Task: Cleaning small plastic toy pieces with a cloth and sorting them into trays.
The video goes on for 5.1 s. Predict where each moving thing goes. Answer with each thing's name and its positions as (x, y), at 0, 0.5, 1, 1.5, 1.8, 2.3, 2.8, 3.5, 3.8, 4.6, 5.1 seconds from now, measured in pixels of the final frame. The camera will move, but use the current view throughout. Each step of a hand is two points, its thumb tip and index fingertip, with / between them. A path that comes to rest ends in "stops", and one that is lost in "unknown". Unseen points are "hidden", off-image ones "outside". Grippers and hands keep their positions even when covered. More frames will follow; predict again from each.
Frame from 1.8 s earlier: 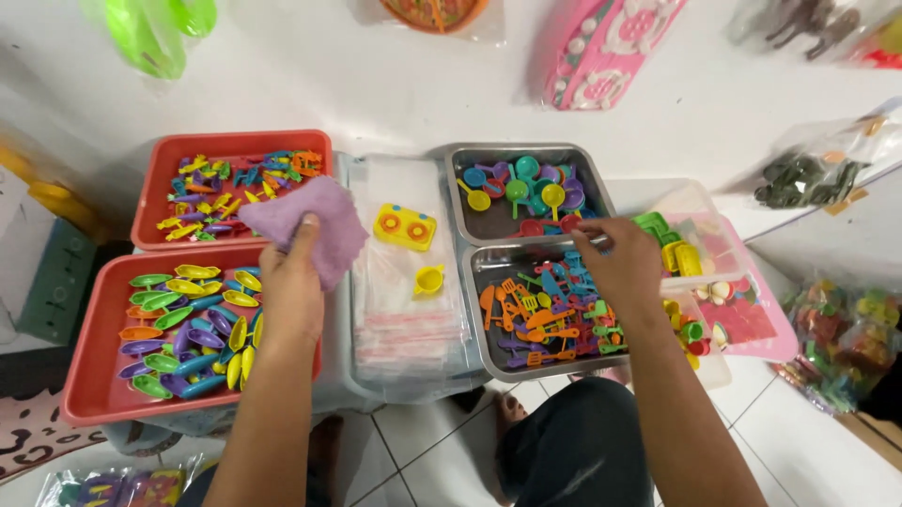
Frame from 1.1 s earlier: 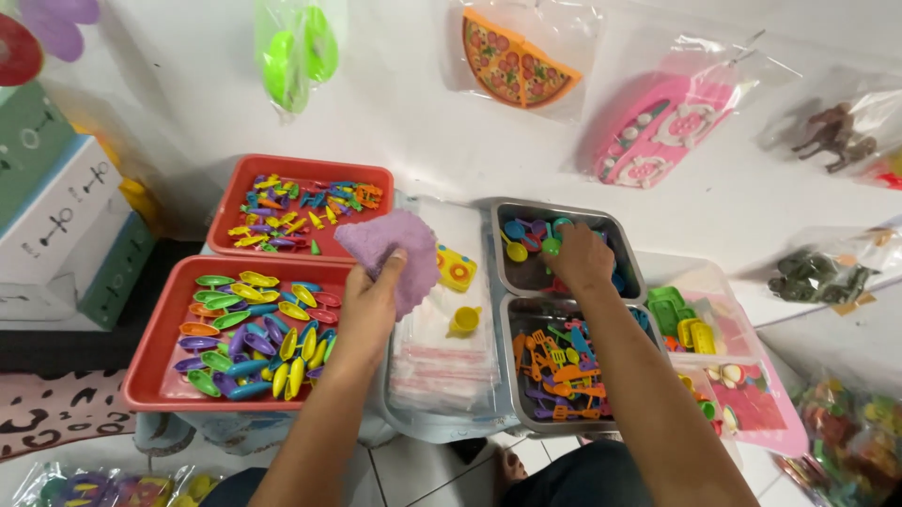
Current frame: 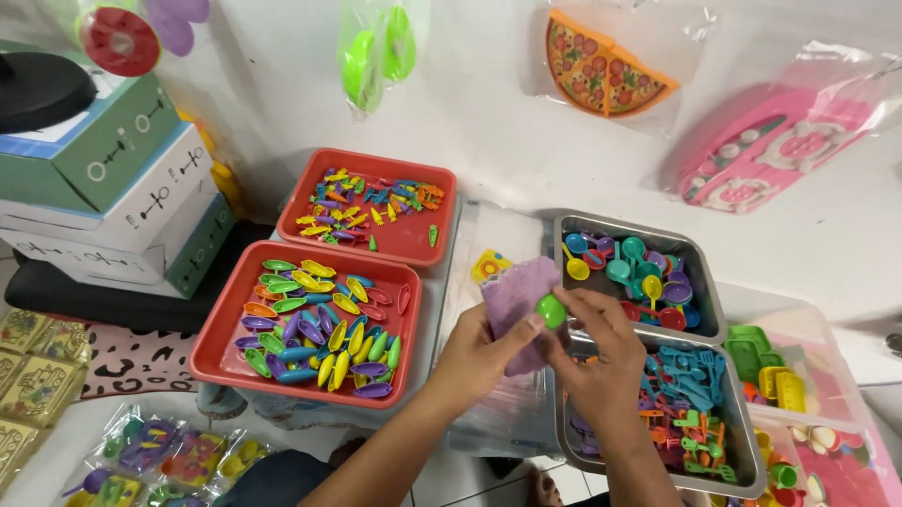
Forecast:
purple cloth: (521, 307) (512, 315) (556, 323) (525, 334) (516, 305) (536, 329) (538, 356) (521, 329) (520, 335) (525, 354) (532, 350)
green toy pan: (551, 311) (543, 328) (572, 322) (562, 325) (582, 309) (550, 320) (545, 330) (528, 313) (522, 307) (540, 337) (543, 322)
left hand: (532, 327)/(538, 318) (530, 340)/(530, 308) (538, 354)/(556, 295) (508, 323)/(522, 281) (495, 307)/(510, 283) (533, 340)/(538, 306) (522, 346)/(528, 313) (511, 316)/(519, 296) (515, 324)/(524, 320) (517, 345)/(525, 312) (523, 341)/(536, 306)
right hand: (543, 341)/(558, 293) (540, 353)/(546, 311) (559, 340)/(575, 306) (550, 350)/(560, 305) (568, 334)/(603, 285) (552, 338)/(555, 306) (559, 336)/(558, 322) (547, 349)/(543, 334) (540, 354)/(535, 337) (561, 359)/(558, 341) (563, 352)/(563, 335)

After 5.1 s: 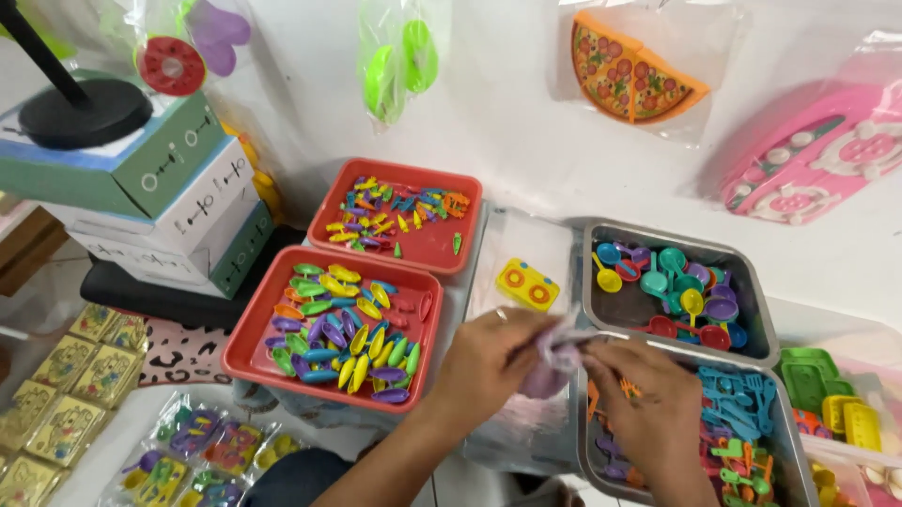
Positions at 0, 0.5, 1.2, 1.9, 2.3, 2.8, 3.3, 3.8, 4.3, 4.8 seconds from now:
purple cloth: (551, 359) (563, 351) (500, 298) (442, 271) (467, 276) (499, 258) (528, 308) (539, 336) (537, 365) (536, 354)
green toy pan: (567, 330) (571, 313) (648, 308) (513, 304) stops
orange toy utensil set: hidden hidden hidden hidden (628, 401) (641, 329) (558, 336) (562, 351) (575, 363) (575, 361)
left hand: (542, 350)/(557, 314) (558, 339)/(570, 322) (501, 280)/(504, 288) (421, 249)/(441, 247) (439, 246)/(447, 251) (488, 271)/(495, 282) (539, 341)/(530, 342) (522, 309)/(528, 339) (546, 342)/(526, 348) (546, 340)/(517, 352)
right hand: (587, 362)/(586, 344) (574, 364)/(572, 348) (668, 298)/(665, 285) (637, 329)/(642, 314) (612, 422)/(616, 388) (678, 351)/(675, 331) (577, 321)/(569, 308) (575, 327)/(575, 319) (564, 330)/(562, 322) (568, 323)/(565, 317)

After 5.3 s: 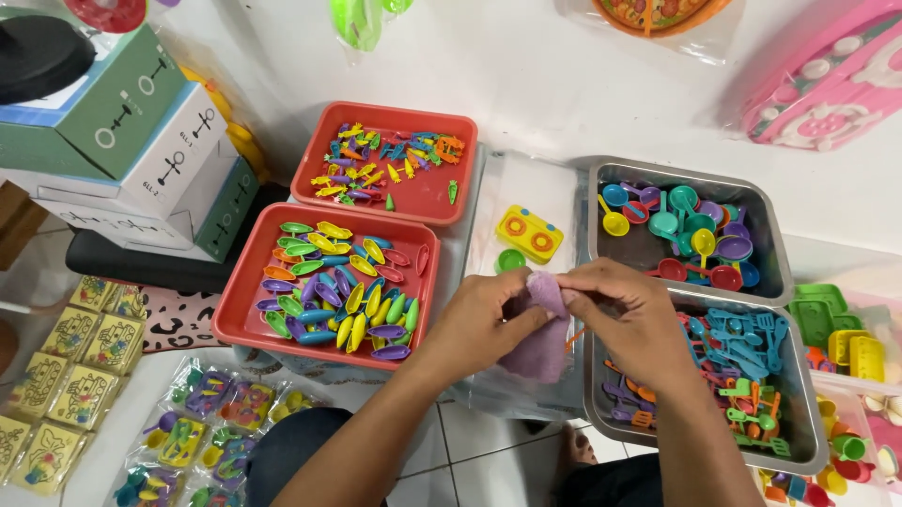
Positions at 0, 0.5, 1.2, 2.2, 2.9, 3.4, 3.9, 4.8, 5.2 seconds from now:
purple cloth: (540, 332) (533, 311) (513, 272) (543, 318) (543, 325) (547, 333) (541, 315) (526, 310) (507, 289)
orange toy utensil set: (572, 335) (575, 314) (577, 288) (582, 278) (584, 323) (583, 325) (575, 274) (552, 297) (550, 278)
left hand: (546, 314)/(531, 314) (539, 301)/(535, 274) (491, 249)/(510, 255) (543, 291)/(556, 290) (548, 304)/(539, 300) (549, 312)/(556, 299) (535, 281)/(552, 269) (512, 302)/(526, 295) (513, 257)/(521, 278)
right hand: (566, 295)/(555, 284) (567, 305)/(567, 282) (570, 298)/(572, 264) (589, 274)/(595, 253) (571, 281)/(574, 264) (571, 299)/(564, 289) (570, 291)/(568, 284) (567, 307)/(566, 273) (575, 288)/(584, 245)

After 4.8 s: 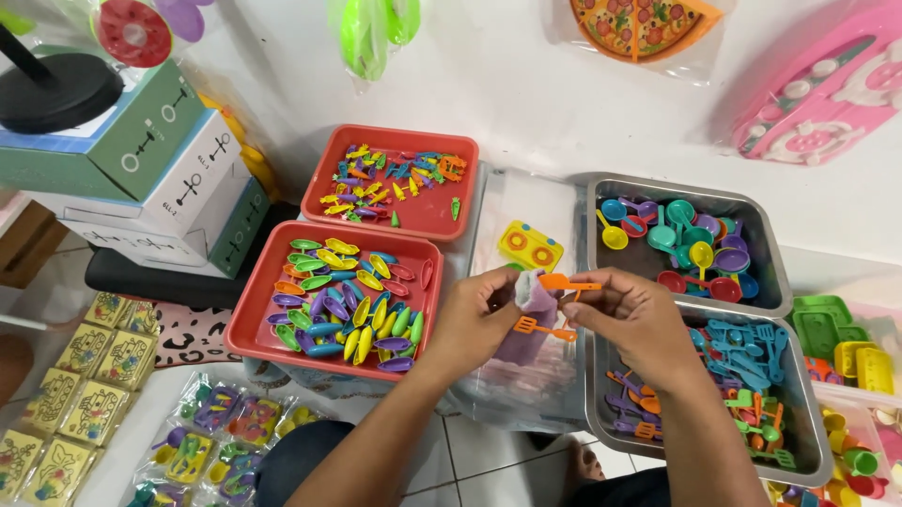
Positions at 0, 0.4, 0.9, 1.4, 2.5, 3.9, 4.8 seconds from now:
purple cloth: (528, 317) (509, 296) (442, 244) (569, 314) (658, 247) (555, 323) (557, 333)
orange toy utensil set: (554, 304) (552, 286) (527, 304) hidden (515, 330) stops
left hand: (515, 309)/(528, 302) (515, 265)/(523, 285) (430, 218)/(440, 223) (538, 308)/(533, 271) (386, 162)/(383, 149) (531, 313)/(540, 294) (534, 316)/(541, 299)
right hand: (569, 313)/(567, 281) (576, 295)/(583, 254) (549, 296)/(575, 240) (587, 316)/(579, 286) (694, 242)/(684, 233) (560, 304)/(553, 287) (556, 303)/(554, 296)

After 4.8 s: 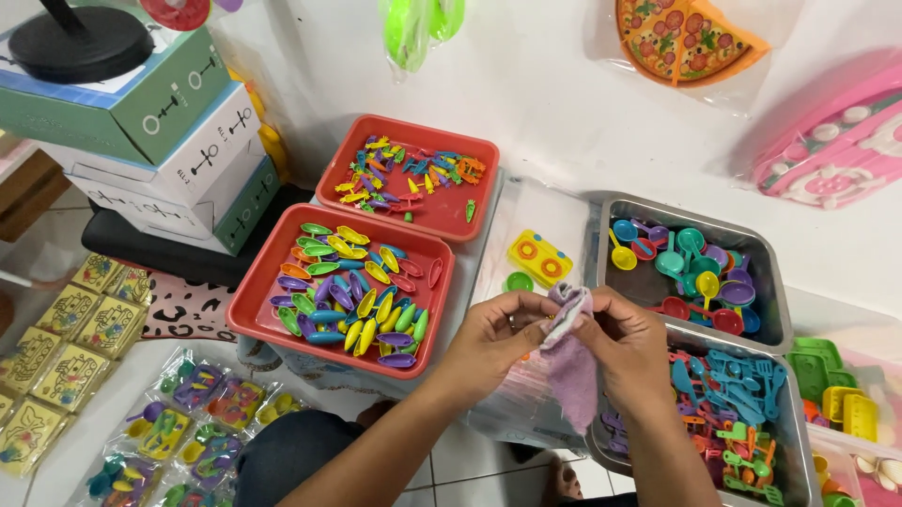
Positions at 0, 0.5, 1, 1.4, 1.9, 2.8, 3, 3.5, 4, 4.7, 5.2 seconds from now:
purple cloth: (569, 352) (564, 332) (580, 311) (559, 331) (559, 339) (725, 295) (720, 293) (703, 288) (697, 277) (569, 297) (568, 311)
small yellow toy vegetable piece: hidden hidden (537, 287) (550, 281) (552, 289) (553, 292) (567, 299) (567, 299) (567, 299) hidden hidden
purple toy eggplant piece: hidden hidden hidden hidden hidden hidden hidden hidden (358, 291) (548, 290) (540, 290)
left hand: (550, 333)/(558, 316) (545, 328)/(549, 301) (526, 310)/(517, 290) (541, 322)/(535, 302) (537, 328)/(540, 302) (558, 293)/(559, 288) (556, 284)/(562, 278) (343, 282)/(376, 266) (355, 283)/(363, 259) (560, 309)/(553, 307) (544, 317)/(550, 302)
right hand: (571, 322)/(570, 315) (576, 315)/(561, 303) (613, 297)/(602, 284) (564, 317)/(565, 293) (566, 316)/(566, 303) (792, 275)/(763, 267) (769, 278)/(764, 263) (751, 277)/(737, 255) (745, 272)/(729, 251) (647, 304)/(584, 279) (581, 308)/(567, 281)

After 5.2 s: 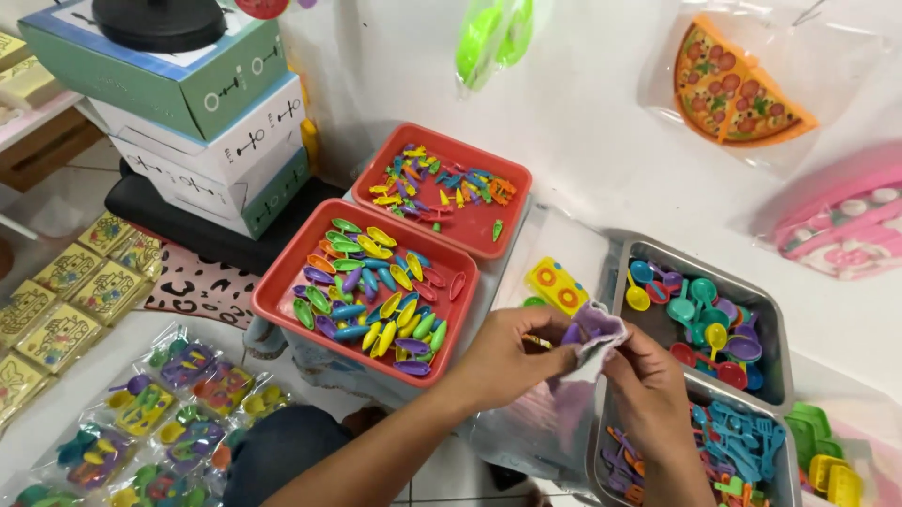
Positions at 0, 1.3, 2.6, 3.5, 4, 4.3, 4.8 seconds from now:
purple cloth: (589, 355) (594, 384) (587, 360) (593, 373) (583, 372) (583, 371) (593, 360)
purple toy eggplant piece: (574, 332) (590, 353) (598, 322) (616, 335) (610, 347) (608, 345) (595, 325)
left hand: (574, 359)/(581, 345) (582, 376)/(585, 359) (571, 352)/(574, 330) (585, 363)/(596, 349) (576, 354)/(585, 344) (579, 354)/(585, 342) (570, 337)/(580, 332)
right hand: (602, 355)/(592, 326) (607, 393)/(601, 360) (593, 360)/(601, 335) (619, 351)/(611, 336) (593, 368)/(597, 354) (595, 365)/(599, 346) (631, 354)/(618, 338)

